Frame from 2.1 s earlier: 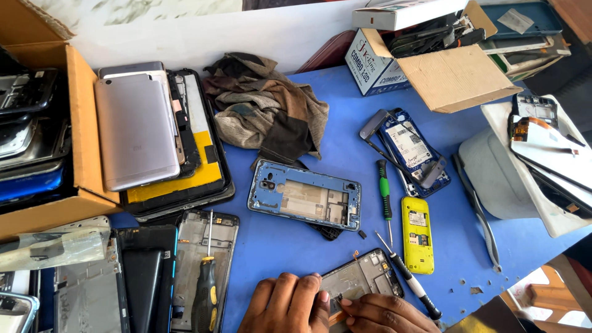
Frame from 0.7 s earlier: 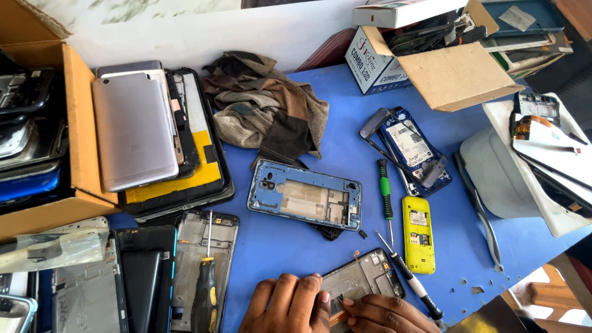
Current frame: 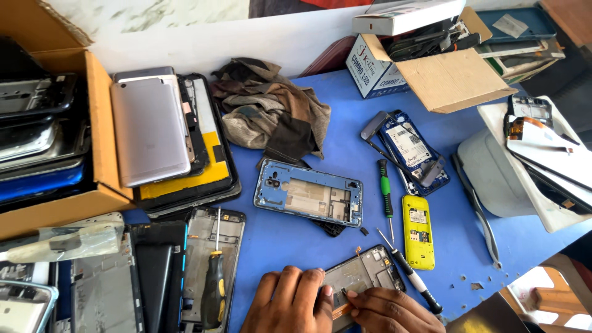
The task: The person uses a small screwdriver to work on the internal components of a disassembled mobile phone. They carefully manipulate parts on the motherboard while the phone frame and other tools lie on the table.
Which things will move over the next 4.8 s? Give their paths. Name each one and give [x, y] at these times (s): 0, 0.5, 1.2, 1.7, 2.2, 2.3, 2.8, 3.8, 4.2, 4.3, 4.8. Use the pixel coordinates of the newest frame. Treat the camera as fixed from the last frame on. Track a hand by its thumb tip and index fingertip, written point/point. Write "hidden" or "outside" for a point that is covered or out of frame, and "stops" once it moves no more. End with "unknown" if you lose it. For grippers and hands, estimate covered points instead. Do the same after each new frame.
red and black precision screwdriver: hidden outside [421, 329] [428, 313] outside [445, 332] [428, 319] [410, 328] [374, 314] [362, 311] hidden
left hand: [324, 296]/[318, 272] [330, 300]/[313, 304] outside/[320, 304] outside/[338, 295] outside/[357, 331] outside/[350, 321] [340, 309]/[332, 274] outside/[341, 274] [336, 306]/[337, 279] [338, 302]/[337, 280] [338, 292]/[338, 281]
right hand: [354, 318]/[360, 312] [361, 314]/[365, 315] [385, 308]/[385, 299] [398, 308]/[394, 289] outside/[403, 325] outside/[408, 315] [395, 315]/[396, 299] [373, 316]/[384, 310] [374, 317]/[380, 310] [375, 325]/[378, 317] outside/[369, 328]

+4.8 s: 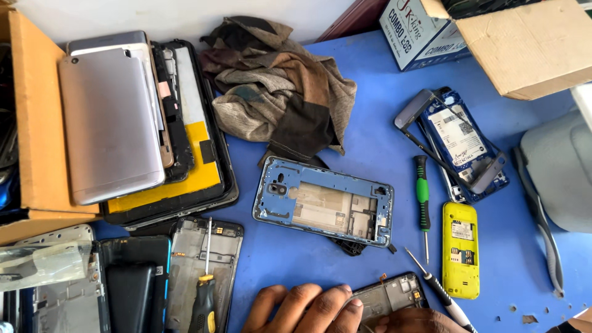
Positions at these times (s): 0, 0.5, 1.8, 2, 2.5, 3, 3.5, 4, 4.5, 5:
red and black precision screwdriver: hidden hidden [368, 329] [370, 330] outside outside outside outside outside outside
left hand: [352, 311]/[352, 300] [351, 311]/[354, 295] [349, 308]/[349, 298] [345, 320]/[351, 297] [342, 321]/[347, 296] [343, 321]/[348, 295] [341, 319]/[348, 293] [344, 320]/[349, 293] [342, 320]/[348, 293] [344, 328]/[355, 296]

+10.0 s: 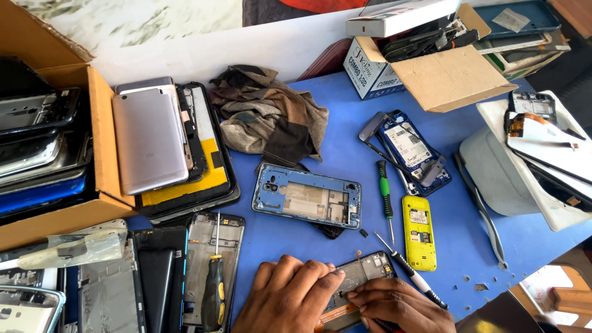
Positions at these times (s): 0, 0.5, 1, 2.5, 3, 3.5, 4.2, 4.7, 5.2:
red and black precision screwdriver: [389, 326] [391, 326] [391, 328] [402, 331] [411, 332] outside [403, 330] stops
left hand: [335, 303]/[332, 274] [343, 312]/[332, 274] [342, 310]/[332, 274] outside/[335, 276] outside/[334, 275] outside/[334, 276] outside/[334, 275] outside/[333, 273] outside/[333, 278]
right hand: [358, 309]/[369, 311] [360, 312]/[369, 313] [358, 312]/[369, 314] [364, 316]/[372, 316] [369, 319]/[377, 322] [367, 320]/[375, 322] [365, 317]/[373, 317] stops

